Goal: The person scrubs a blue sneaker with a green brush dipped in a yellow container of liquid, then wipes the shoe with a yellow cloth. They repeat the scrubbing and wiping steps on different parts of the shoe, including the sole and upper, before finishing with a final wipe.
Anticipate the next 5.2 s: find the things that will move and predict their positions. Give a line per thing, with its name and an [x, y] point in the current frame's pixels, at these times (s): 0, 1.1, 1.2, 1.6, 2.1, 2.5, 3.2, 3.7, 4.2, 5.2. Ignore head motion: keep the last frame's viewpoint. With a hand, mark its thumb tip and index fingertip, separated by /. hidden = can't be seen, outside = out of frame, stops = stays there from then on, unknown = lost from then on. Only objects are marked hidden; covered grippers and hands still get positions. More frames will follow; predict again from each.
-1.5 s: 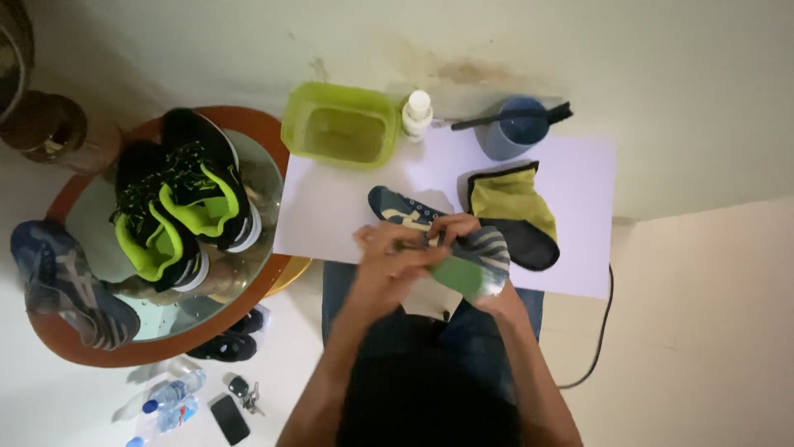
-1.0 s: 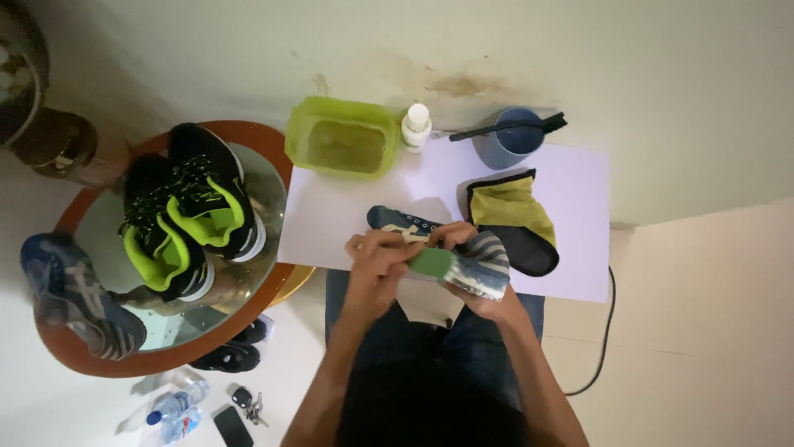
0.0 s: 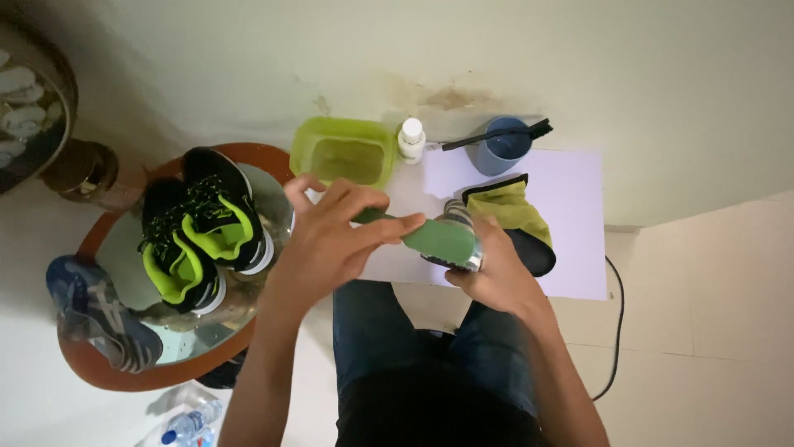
blue sneaker with white stripes: [454, 221] [440, 205] [437, 203] [445, 212] [450, 219] [431, 209] [441, 197] [445, 224] [443, 245] [424, 251]
green scrubbing brush: [419, 233] [322, 162] stops
yellow and dark gray cloth: [514, 222] [514, 222] [514, 222] [514, 222] [514, 222] [496, 228] [517, 225] [517, 236] [533, 217] [488, 230]
left hand: [399, 233]/[414, 228] [318, 179]/[317, 161] [314, 175]/[315, 158] [376, 205]/[355, 171] [464, 264]/[425, 198] [445, 254]/[408, 197] [457, 231]/[411, 191] [444, 247]/[439, 207] [443, 264]/[452, 217] [446, 275]/[467, 240]
right hand: [445, 270]/[442, 238] [436, 233]/[440, 205] [431, 232]/[438, 207] [432, 239]/[443, 218] [445, 269]/[469, 185] [508, 241]/[528, 198] [509, 221]/[491, 251] [550, 199]/[499, 185] [524, 210]/[504, 206] [482, 248]/[498, 250]

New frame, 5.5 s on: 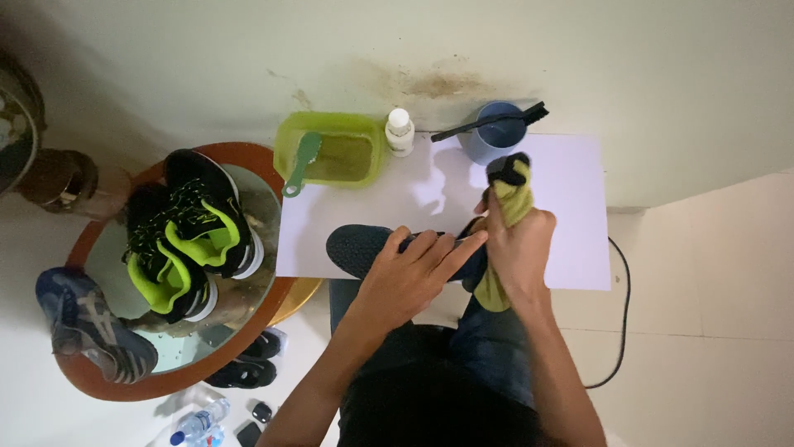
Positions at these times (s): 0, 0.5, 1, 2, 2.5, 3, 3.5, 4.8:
blue sneaker with white stripes: [416, 252] [419, 246] [418, 251] [429, 227] [418, 226] [429, 238] [433, 242] [436, 235]
yellow and dark gray cloth: [505, 217] [555, 222] [542, 247] [522, 237] [511, 220] [499, 199] stops
left hand: [444, 259]/[482, 235] [423, 266]/[445, 220] [441, 262]/[463, 229] [440, 260]/[411, 193] [422, 241]/[445, 234] [441, 262]/[464, 261] [434, 261]/[442, 256] [434, 256]/[437, 253]
right hand: [488, 195]/[481, 218] [551, 207]/[535, 208] [544, 222]/[500, 221] [532, 239]/[529, 196] [539, 214]/[540, 194] [456, 248]/[451, 236] [452, 245]/[451, 228] [437, 235]/[455, 203]

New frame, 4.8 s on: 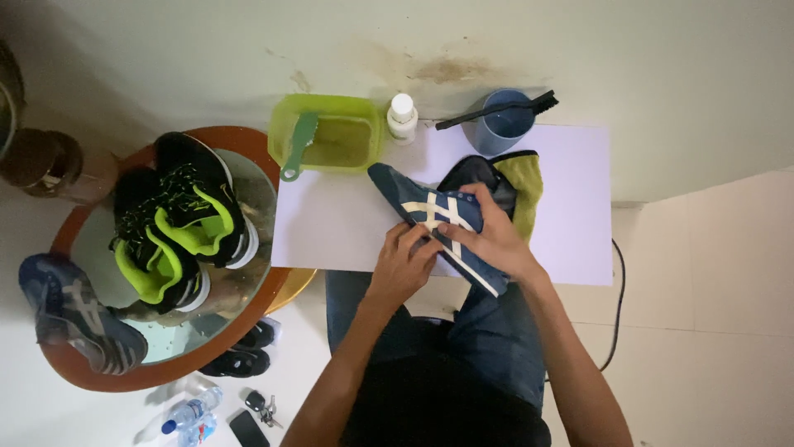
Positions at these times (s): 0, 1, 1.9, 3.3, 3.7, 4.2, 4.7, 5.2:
blue sneaker with white stripes: [438, 226] [449, 216] [451, 206] stops
green scrubbing brush: [299, 145] [303, 129] [395, 222] [445, 257] [447, 254] [419, 194] [425, 198] [423, 205]
left hand: [435, 248]/[439, 244] [301, 135]/[297, 122] [396, 231]/[394, 209] [435, 264]/[436, 254] [437, 271]/[440, 261] [405, 213]/[408, 209] [405, 219]/[409, 211] [409, 223]/[417, 219]
right hand: [440, 226]/[459, 193] [443, 219]/[475, 189] [453, 211]/[458, 193] [453, 209]/[473, 180] [454, 212]/[459, 191] stops

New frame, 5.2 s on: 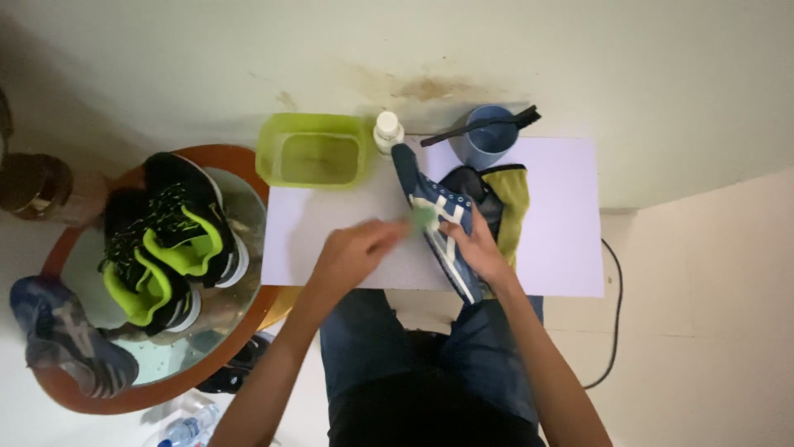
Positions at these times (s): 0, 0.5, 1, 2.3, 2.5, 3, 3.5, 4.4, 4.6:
green scrubbing brush: [407, 226] [410, 230] [400, 231] [406, 217] [423, 245] [413, 234] [420, 250] [436, 267] [446, 277]
left hand: [396, 242]/[404, 237] [402, 241]/[411, 237] [389, 233]/[388, 228] [415, 206]/[397, 202] [434, 239]/[417, 228] [408, 226]/[394, 221] [425, 240]/[405, 237] [438, 251]/[419, 252] [443, 264]/[427, 264]

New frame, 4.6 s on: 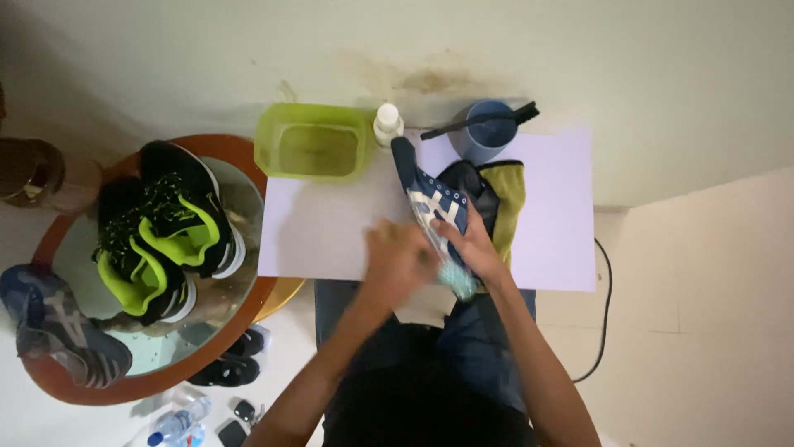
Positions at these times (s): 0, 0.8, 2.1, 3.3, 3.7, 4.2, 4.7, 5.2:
green scrubbing brush: [443, 269] [404, 222] [373, 180] [409, 232] [417, 238] [447, 276] [433, 253] [408, 228]
left hand: [440, 257]/[425, 256] [402, 206]/[383, 210] [363, 150]/[353, 165] [405, 206]/[390, 221] [407, 212]/[395, 223] [443, 247]/[441, 237] [421, 227]/[412, 240] [409, 218]/[401, 226]

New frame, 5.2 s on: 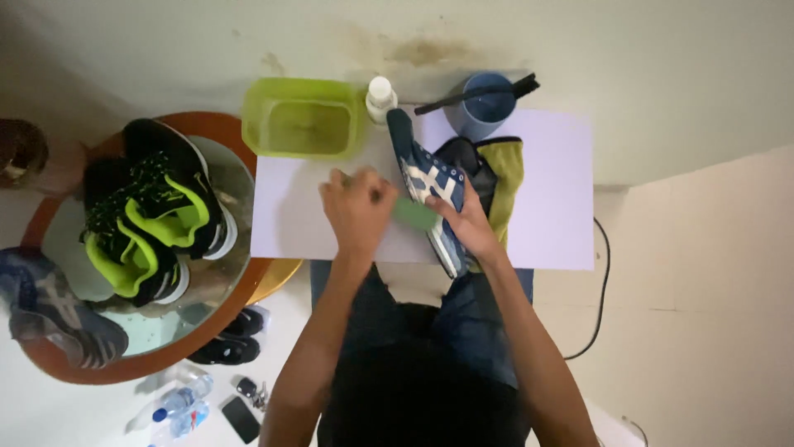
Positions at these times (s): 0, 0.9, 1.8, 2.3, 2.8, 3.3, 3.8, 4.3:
green scrubbing brush: [401, 206] [443, 258] [442, 257] [393, 189] [404, 194] [282, 123] [271, 131] [268, 128]
left hand: [402, 196]/[393, 204] [439, 223]/[435, 234] [447, 224]/[441, 222] [383, 161]/[368, 173] [410, 161]/[395, 168] [269, 127]/[260, 124] [278, 151]/[260, 134] [289, 157]/[265, 130]

